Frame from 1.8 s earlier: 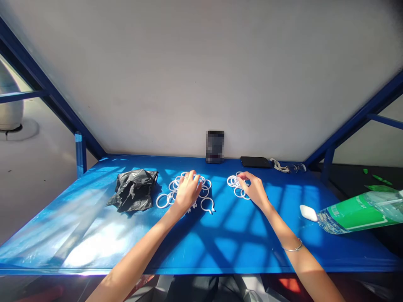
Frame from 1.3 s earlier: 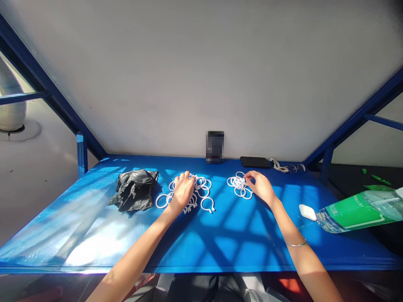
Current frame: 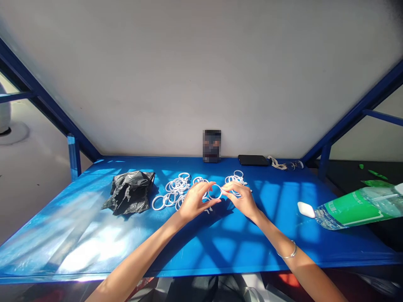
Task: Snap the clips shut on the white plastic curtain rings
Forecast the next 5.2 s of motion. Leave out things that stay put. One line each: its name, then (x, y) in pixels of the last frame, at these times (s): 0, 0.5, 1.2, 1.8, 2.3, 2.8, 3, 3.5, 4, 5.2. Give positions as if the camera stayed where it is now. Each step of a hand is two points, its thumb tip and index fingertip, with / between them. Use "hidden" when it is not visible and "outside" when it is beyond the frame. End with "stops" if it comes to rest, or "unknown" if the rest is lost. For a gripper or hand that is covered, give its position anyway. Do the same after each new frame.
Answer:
white plastic curtain ring: (215, 191) (214, 191) (237, 182) hidden hidden hidden hidden hidden hidden hidden
white plastic curtain ring: hidden hidden (185, 178) (209, 184) (218, 191) (220, 193) (219, 194) (220, 200) (224, 189) (228, 194)
left hand: (219, 200)/(218, 185) (219, 199)/(215, 186) (187, 179)/(188, 179) (206, 185)/(208, 186) (218, 196)/(221, 189) (224, 204)/(222, 184) (223, 204)/(222, 189) (225, 206)/(218, 206) (212, 193)/(211, 182) (212, 186)/(207, 190)
right hand: (222, 191)/(222, 194) (221, 190)/(220, 193) (242, 177)/(240, 178) (228, 185)/(225, 181) (215, 199)/(213, 190) (220, 194)/(217, 190) (221, 191)/(219, 192) (221, 194)/(218, 197) (226, 184)/(224, 185) (224, 191)/(220, 188)

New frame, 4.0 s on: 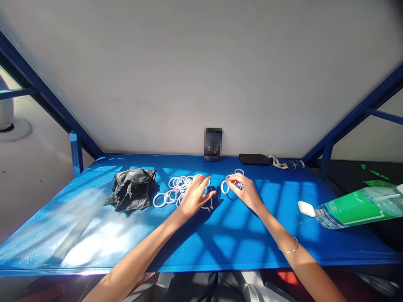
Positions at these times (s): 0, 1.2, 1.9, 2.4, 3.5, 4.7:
white plastic curtain ring: hidden (206, 182) (215, 186) (219, 186) (216, 191) (238, 184)
white plastic curtain ring: hidden (213, 208) (213, 208) (213, 208) (213, 208) (213, 192)
left hand: (213, 191)/(212, 180) (214, 184)/(208, 188) (218, 188)/(219, 186) (219, 187)/(220, 195) (222, 197)/(220, 187) (209, 187)/(207, 191)
right hand: (227, 182)/(225, 183) (225, 189)/(221, 186) (220, 191)/(219, 189) (226, 184)/(223, 183) (222, 188)/(225, 195) (233, 181)/(233, 178)

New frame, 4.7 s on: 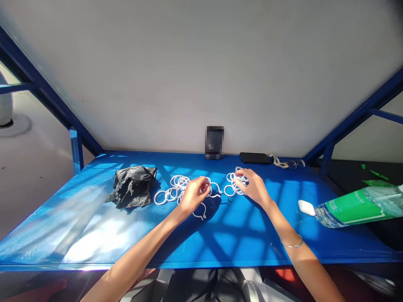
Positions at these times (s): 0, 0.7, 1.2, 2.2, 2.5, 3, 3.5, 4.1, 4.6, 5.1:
white plastic curtain ring: (214, 190) (216, 188) (217, 189) (238, 181) (238, 181) hidden hidden hidden hidden hidden
white plastic curtain ring: hidden hidden hidden (205, 183) (205, 183) (213, 188) (215, 181) (217, 183) stops
left hand: (210, 185)/(208, 189) (222, 195)/(218, 180) (221, 196)/(220, 183) (204, 188)/(204, 190) (205, 188)/(204, 191) (212, 183)/(210, 186) (218, 184)/(213, 187) (221, 188)/(216, 178) (216, 179)/(215, 191) (220, 183)/(218, 186)
right hand: (234, 180)/(234, 176) (223, 186)/(222, 188) (224, 187)/(226, 193) (244, 178)/(242, 179) (243, 178)/(241, 179) (237, 177)/(235, 179) (224, 188)/(220, 180) (223, 188)/(219, 186) (223, 187)/(222, 184) (222, 188)/(219, 188)

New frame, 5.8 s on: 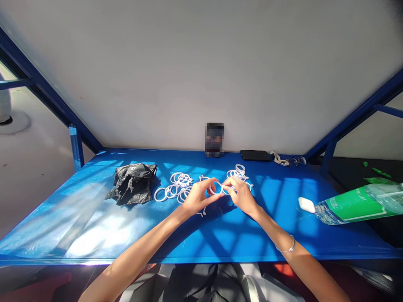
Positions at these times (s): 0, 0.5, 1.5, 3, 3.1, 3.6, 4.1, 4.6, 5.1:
white plastic curtain ring: (215, 188) (238, 179) hidden hidden hidden hidden hidden hidden hidden
white plastic curtain ring: hidden (205, 182) (222, 185) (217, 190) (217, 191) (224, 182) (217, 181) stops
white plastic curtain ring: (199, 206) (199, 206) (199, 206) (199, 206) (199, 206) (199, 206) (205, 201) (211, 192) (216, 184)
left hand: (223, 194)/(220, 185) (208, 187)/(207, 186) (222, 188)/(218, 192) (225, 197)/(219, 188) (225, 198)/(218, 189) (212, 193)/(213, 184) (204, 194)/(204, 197) (211, 187)/(209, 189) (217, 181)/(212, 193)
right hand: (224, 184)/(223, 189) (236, 175)/(235, 176) (228, 185)/(222, 178) (224, 188)/(219, 188) (224, 188)/(220, 189) (228, 180)/(225, 181) (230, 180)/(228, 181) (218, 193)/(213, 189) (220, 186)/(219, 184)

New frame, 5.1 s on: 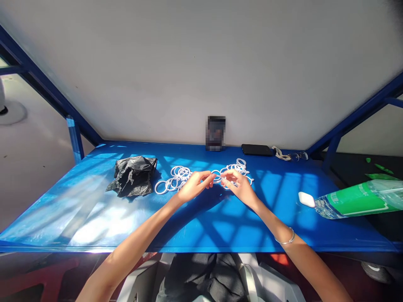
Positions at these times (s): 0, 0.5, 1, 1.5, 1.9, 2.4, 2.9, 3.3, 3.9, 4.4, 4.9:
white plastic curtain ring: (217, 177) (215, 178) (214, 181) (214, 181) (213, 181) (214, 180) (214, 181) (215, 181) (215, 179) (235, 175) (234, 175)
left hand: (217, 174)/(212, 187) (223, 188)/(219, 173) (222, 188)/(220, 175) (223, 189)/(220, 176) (224, 189)/(220, 176) (224, 189)/(220, 177) (223, 188)/(220, 179) (221, 187)/(221, 176) (222, 186)/(221, 174) (186, 169)/(186, 165) (185, 168)/(187, 170)
right hand: (221, 180)/(219, 177) (222, 179)/(219, 179) (221, 181)/(220, 184) (222, 181)/(220, 186) (221, 181)/(222, 186) (221, 181)/(222, 186) (221, 181)/(221, 185) (221, 181)/(222, 186) (223, 179)/(221, 179) (232, 173)/(229, 175) (232, 174)/(228, 176)

